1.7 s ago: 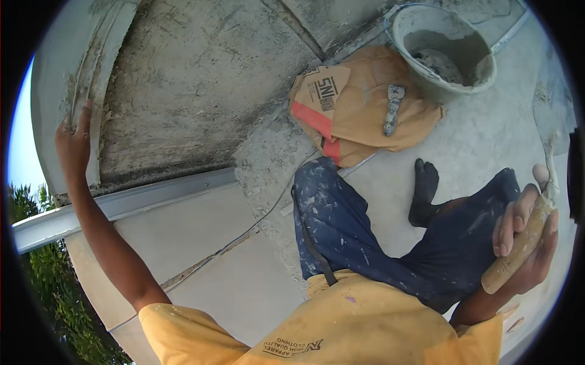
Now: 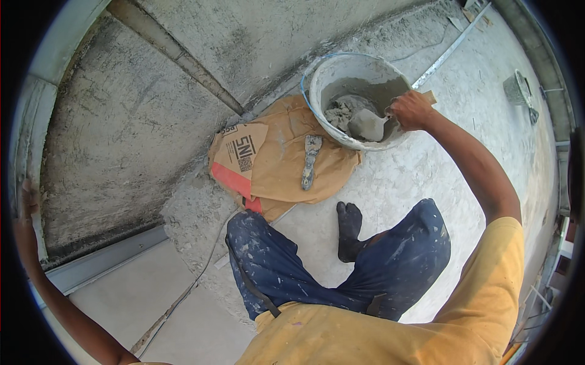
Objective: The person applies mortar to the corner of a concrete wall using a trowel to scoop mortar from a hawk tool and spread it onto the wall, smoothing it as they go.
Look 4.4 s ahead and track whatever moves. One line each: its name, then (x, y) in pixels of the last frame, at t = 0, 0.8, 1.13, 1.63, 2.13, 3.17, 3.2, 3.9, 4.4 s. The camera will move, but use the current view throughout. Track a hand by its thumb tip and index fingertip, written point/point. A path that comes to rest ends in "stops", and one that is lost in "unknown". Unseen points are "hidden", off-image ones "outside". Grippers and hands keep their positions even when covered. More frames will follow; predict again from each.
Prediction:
pointed trowel with wooden handle: (379, 122) (236, 159) (109, 242) (69, 247) (59, 249) (40, 253) (43, 256) (73, 260) (67, 264)
rectangular plastering float (hawk): (31, 160) (27, 163) (21, 167) hidden hidden hidden hidden hidden hidden
left hand: (27, 191)/(24, 193) (28, 171)/(31, 187) (24, 176)/(26, 200) unknown
right hand: (401, 116)/(399, 116) (263, 185)/(249, 166) (124, 253)/(117, 235) (86, 266)/(74, 256) (84, 278)/(70, 262) (56, 281)/(46, 268) (68, 288)/(53, 270) (97, 281)/(75, 257) (87, 292)/(69, 260)

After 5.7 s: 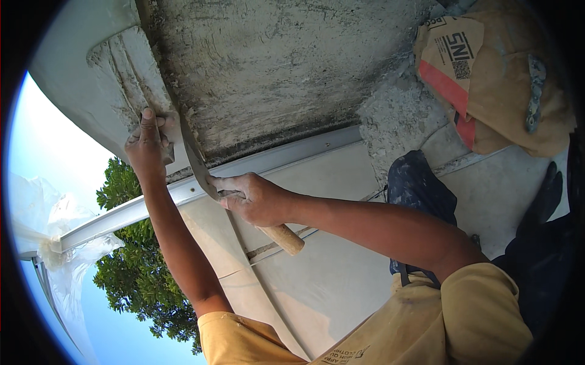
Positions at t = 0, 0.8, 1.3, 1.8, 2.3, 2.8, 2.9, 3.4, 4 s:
pointed trowel with wooden handle: (202, 175) (188, 167) (164, 151) (170, 148) (197, 170) (167, 159) (177, 145) (157, 144) (170, 161)
right hand: (220, 199)/(211, 175) (200, 198)/(191, 168) (190, 184)/(179, 148) (204, 184)/(190, 156) (219, 199)/(208, 173) (193, 181)/(183, 148) (192, 176)/(183, 143) (179, 178)/(172, 142) (193, 191)/(181, 161)

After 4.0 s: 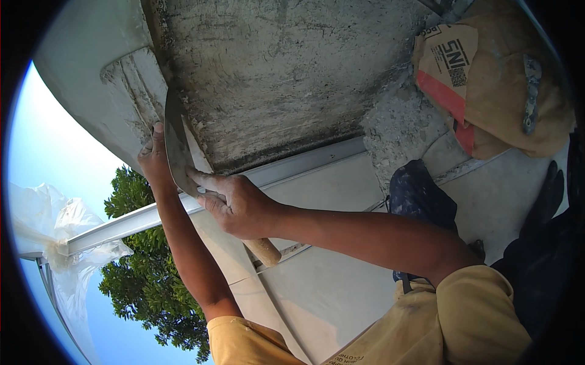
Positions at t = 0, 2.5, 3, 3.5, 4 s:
pointed trowel with wooden handle: (181, 172) hidden (519, 54) (239, 187) (193, 187)
rectangular plastering float (hawk): (144, 105) hidden (163, 109) (159, 111) (151, 108)

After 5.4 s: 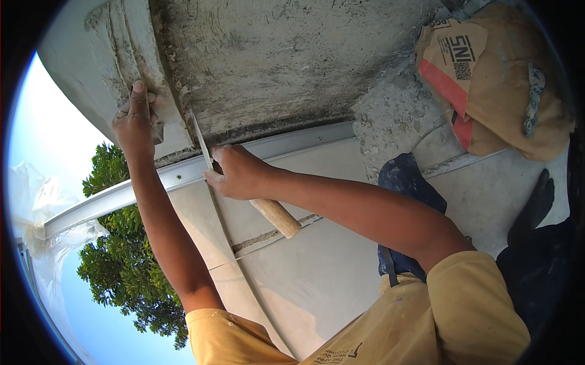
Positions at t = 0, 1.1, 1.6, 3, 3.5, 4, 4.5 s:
pointed trowel with wooden handle: (207, 157) (174, 132) (302, 61) (437, 176) (549, 70) outside (99, 21)
rectangular plastering float (hawk): (133, 71) (141, 68) (149, 68) (388, 148) (373, 190) (386, 202) (382, 201)
left hand: (141, 83)/(154, 100) (144, 80)/(156, 100) (148, 79)/(158, 109) (378, 146)/(393, 146) (358, 188)/(370, 173) (377, 206)/(390, 200) (374, 202)/(387, 203)
right hand: (207, 173)/(217, 170) (173, 160)/(178, 140) (281, 97)/(287, 82) (481, 208)/(441, 183) unknown

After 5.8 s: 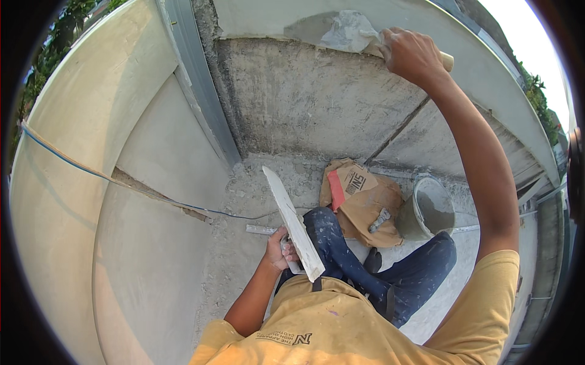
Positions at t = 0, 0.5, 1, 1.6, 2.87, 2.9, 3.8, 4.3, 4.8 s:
pointed trowel with wooden handle: (356, 33) (369, 21) (452, 191) (427, 209) (454, 215) (454, 215) (461, 230) (446, 222) (428, 213)
rectangular plastering float (hawk): (293, 224) (291, 222) (331, 219) (394, 202) (394, 188) (398, 187) (429, 213) (421, 229) (409, 231)
left hand: (283, 224)/(297, 231) (283, 225)/(297, 230) (322, 215)/(333, 223) (402, 211)/(394, 208) (402, 199)/(389, 190) (404, 200)/(391, 191) (423, 210)/(431, 208) (417, 230)/(421, 229) (404, 232)/(407, 233)
right hand: (386, 47)/(389, 38) (400, 48)/(407, 42) (458, 212)/(463, 210) (431, 220)/(430, 219) (461, 227)/(462, 231) (462, 229)/(462, 233) (462, 255)/(462, 251) (443, 240)/(441, 244) (434, 225)/(434, 223)

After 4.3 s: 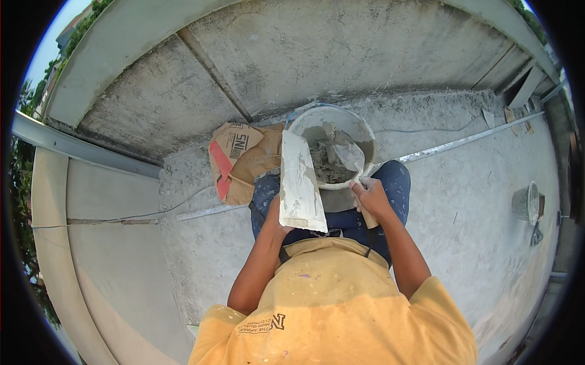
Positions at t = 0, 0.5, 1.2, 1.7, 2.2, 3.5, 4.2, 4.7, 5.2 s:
pointed trowel with wooden handle: (352, 160) (338, 150) (349, 152) (349, 174) (332, 195) (349, 152) (309, 207) (367, 155) (364, 159)
rectangular plastering float (hawk): (301, 181) (292, 185) (288, 185) (304, 167) (281, 155) (277, 169) (269, 131) (250, 41) outside
left hand: (290, 185)/(302, 181) (281, 189)/(293, 187) (279, 190)/(291, 185) (292, 168)/(307, 159) (260, 168)/(276, 158) (257, 173)/(274, 165) (265, 143)/(272, 155) (252, 72)/(243, 81) outside
right hand: (351, 186)/(354, 191) (351, 164)/(354, 161) (375, 158)/(386, 160) (357, 208)/(362, 200) (360, 221)/(361, 207) (367, 178)/(363, 177) (333, 224)/(317, 233) (372, 183)/(352, 187) (367, 187)/(349, 189)

